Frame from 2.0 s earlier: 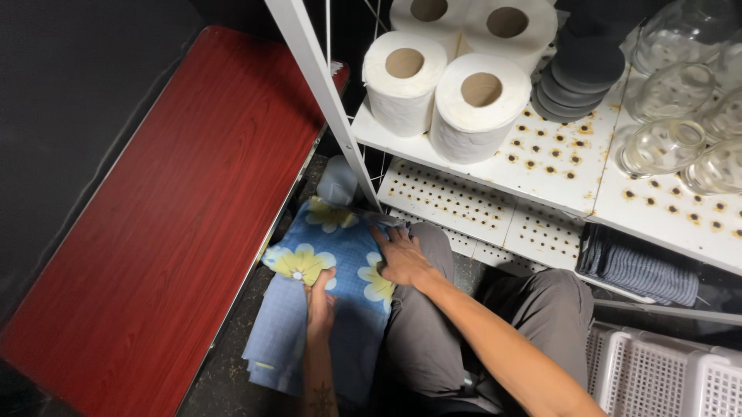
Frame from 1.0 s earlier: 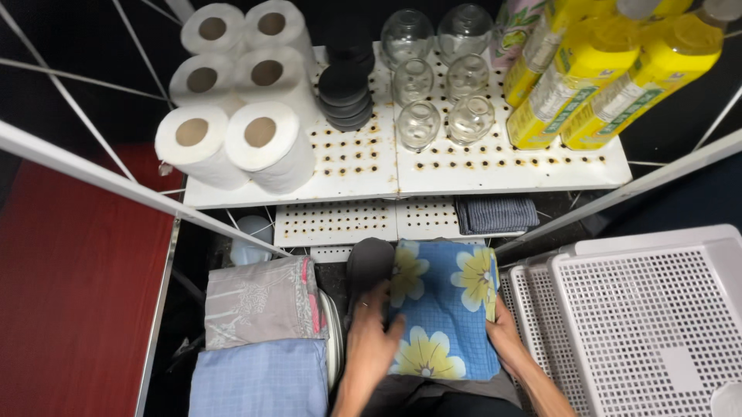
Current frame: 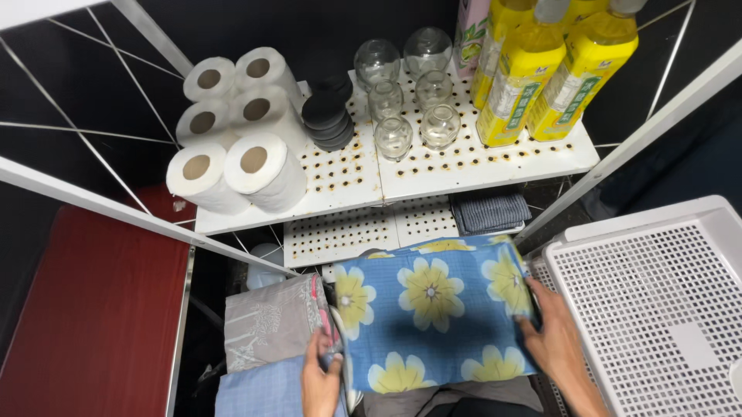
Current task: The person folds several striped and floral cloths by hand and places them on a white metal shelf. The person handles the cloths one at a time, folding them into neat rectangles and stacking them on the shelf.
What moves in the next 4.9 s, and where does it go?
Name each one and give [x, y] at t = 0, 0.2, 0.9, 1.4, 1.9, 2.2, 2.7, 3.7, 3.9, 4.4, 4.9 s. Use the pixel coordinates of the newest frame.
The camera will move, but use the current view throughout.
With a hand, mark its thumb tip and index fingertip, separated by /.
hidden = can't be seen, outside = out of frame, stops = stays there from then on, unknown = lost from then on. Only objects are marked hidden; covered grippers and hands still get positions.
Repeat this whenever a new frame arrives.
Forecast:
left hand: [341, 361]/[328, 331] [374, 318]/[359, 291] [370, 277]/[372, 269] [376, 321]/[382, 324] [340, 281]/[344, 261] [365, 299]/[370, 273] [351, 281]/[348, 275] [357, 286]/[353, 276] [353, 283]/[347, 280] [351, 272]/[345, 273] [343, 266]/[338, 279]
right hand: [520, 325]/[529, 284] [474, 308]/[467, 280] [435, 288]/[426, 249] [490, 298]/[477, 288] [505, 254]/[503, 235] [476, 287]/[470, 269] [480, 284]/[481, 263] [456, 266]/[456, 262] [457, 260]/[459, 259] [459, 244]/[463, 245] [460, 243]/[460, 245]

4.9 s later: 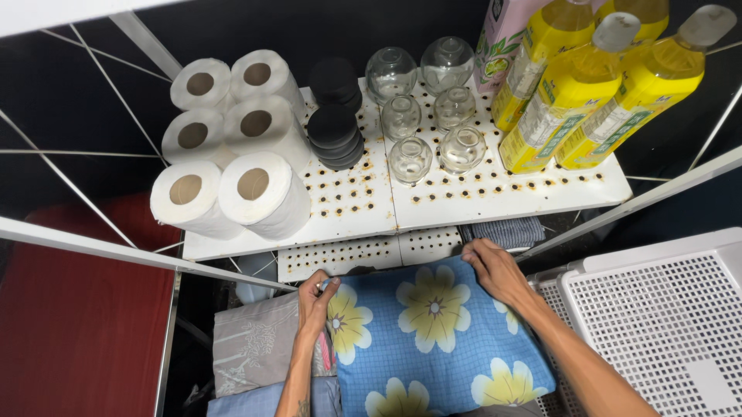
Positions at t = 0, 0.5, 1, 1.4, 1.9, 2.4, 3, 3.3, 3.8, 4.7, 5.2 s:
blue cloth with yellow flowers: [436, 338] [435, 339] [437, 342] [435, 337] [387, 342] [376, 346] [478, 340] [488, 342] [417, 295] [339, 259] [329, 251]
left hand: [340, 284]/[334, 298] [340, 287]/[334, 290] [359, 299]/[352, 277] [463, 339]/[463, 302] [377, 350]/[384, 336] [344, 341]/[340, 339] [525, 405]/[515, 335] [463, 358]/[461, 335] [390, 317]/[363, 271] [319, 244]/[293, 220] [306, 315]/[298, 295]
right hand: [465, 263]/[465, 265] [486, 262]/[488, 259] [491, 287]/[483, 273] [520, 348]/[521, 330] [396, 357]/[404, 317] [378, 359]/[367, 339] [518, 329]/[504, 324] [514, 348]/[532, 316] [449, 301]/[465, 264] [342, 255]/[352, 234] [371, 284]/[359, 269]

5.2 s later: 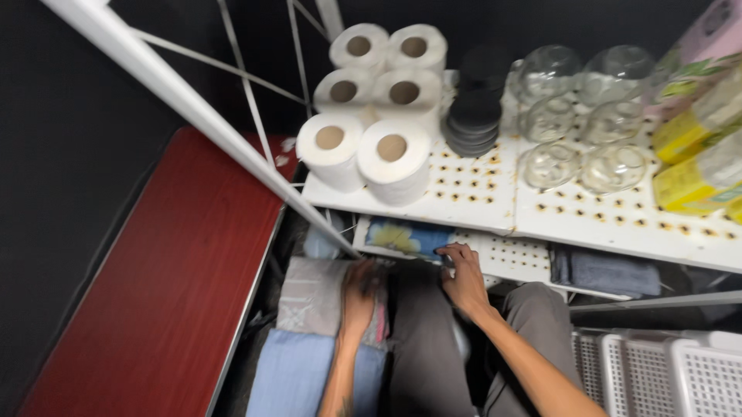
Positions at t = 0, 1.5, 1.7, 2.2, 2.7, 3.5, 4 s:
light blue checked cloth: [301, 374] [427, 358] [455, 351] [545, 376] [503, 345] [501, 339] [515, 342]
left hand: [374, 285]/[373, 265] [373, 336]/[362, 316] [394, 327]/[393, 309] [527, 363]/[525, 331] [415, 322]/[412, 296] outside [557, 347]/[546, 352]
right hand: [445, 278]/[437, 259] [462, 391]/[453, 356] [492, 392]/[498, 360] [512, 381]/[529, 349] [587, 380]/[580, 368] [601, 400]/[598, 387] [579, 356]/[577, 337]

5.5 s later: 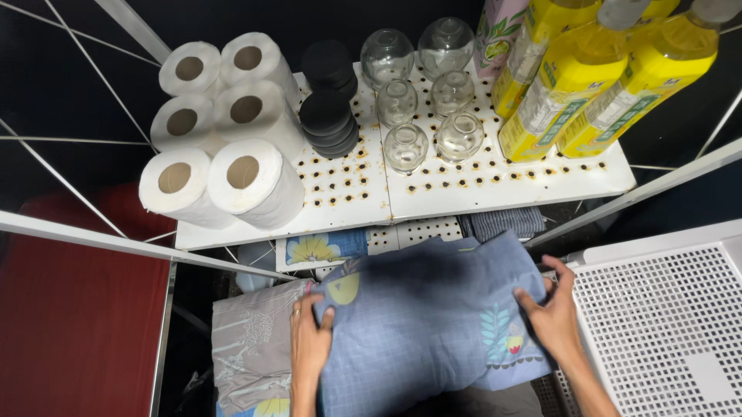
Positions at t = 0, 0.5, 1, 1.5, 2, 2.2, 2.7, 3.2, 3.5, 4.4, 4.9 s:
light blue checked cloth: [427, 322] [426, 327] [425, 317] [421, 319] [416, 319] [414, 319] [427, 314] [461, 275] [493, 409] [439, 324] [428, 303]
left hand: [332, 319]/[324, 306] [328, 288]/[327, 289] [328, 267]/[325, 266] [386, 271]/[385, 267] [356, 280]/[360, 273] [398, 276]/[384, 252] [429, 290]/[420, 283] [381, 330]/[349, 330] [347, 398]/[359, 389] [379, 345]/[374, 361] [366, 278]/[367, 291]
right hand: [519, 300]/[542, 269] [464, 288]/[461, 259] [468, 243]/[461, 231] [433, 270]/[429, 254] [466, 273]/[468, 247] [499, 293]/[513, 267] [510, 351]/[499, 339] [612, 327]/[622, 274] outside [515, 347]/[513, 334] [462, 264]/[465, 257]

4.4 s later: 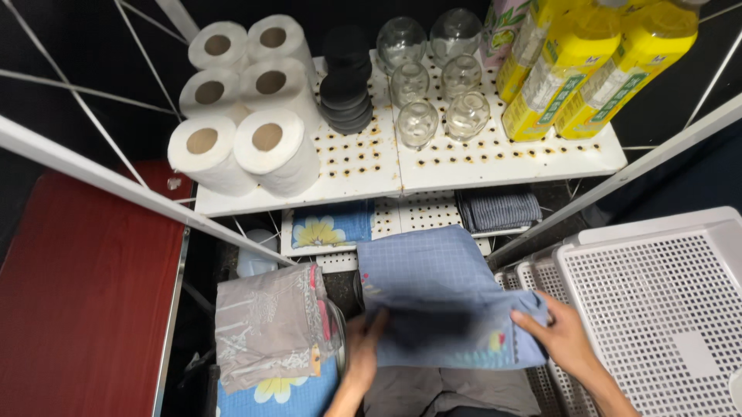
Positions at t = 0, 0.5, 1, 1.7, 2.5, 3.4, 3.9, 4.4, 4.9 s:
light blue checked cloth: [443, 301] [431, 286] [432, 292] [434, 297] [434, 290] [439, 299] [417, 271] [340, 240] [349, 242]
left hand: [386, 319]/[380, 334] [371, 262]/[372, 275] [370, 265]/[374, 263] [374, 261]/[375, 266] [396, 271]/[389, 248] unknown
right hand: [514, 323]/[512, 313] [465, 248]/[467, 242] [475, 323]/[496, 262] [498, 330]/[504, 304] [500, 301]/[490, 286] [419, 276]/[407, 244] [414, 229]/[418, 219] [403, 160]/[379, 154] [388, 187]/[375, 179]

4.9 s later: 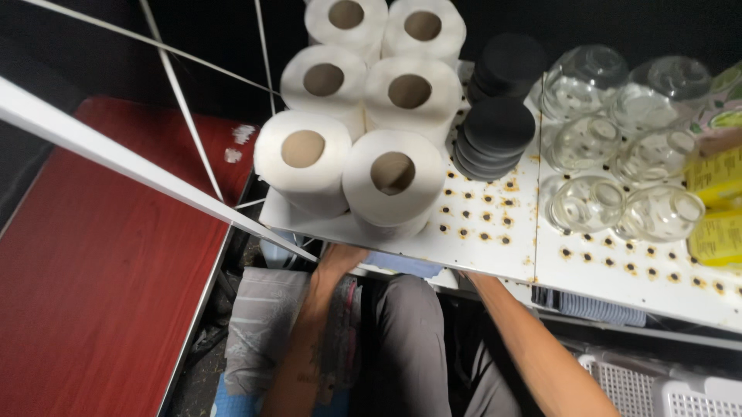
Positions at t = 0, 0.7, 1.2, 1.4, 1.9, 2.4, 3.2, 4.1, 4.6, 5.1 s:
light blue checked cloth: [402, 264] [392, 255] [388, 260] [388, 261] [389, 257] [383, 256] [389, 251] stops
grey patterned cloth with pink trim: [284, 330] [284, 330] [284, 330] [284, 330] [284, 330] [284, 330] [302, 328] [336, 325] [426, 347] [508, 415]
left hand: [381, 241]/[361, 215] [358, 261]/[361, 240] [372, 225]/[364, 224] [362, 231]/[363, 231] [390, 246]/[376, 244] [396, 241]/[381, 236] [278, 338]/[238, 321] [284, 330]/[251, 309] [390, 351]/[385, 333] outside
right hand: [471, 220]/[452, 202] [430, 275]/[423, 269] [415, 246]/[434, 239] [417, 250]/[427, 235] [380, 264]/[399, 251] [381, 260]/[391, 234] [331, 318]/[325, 282] [371, 354]/[356, 319] outside/[500, 376] outside

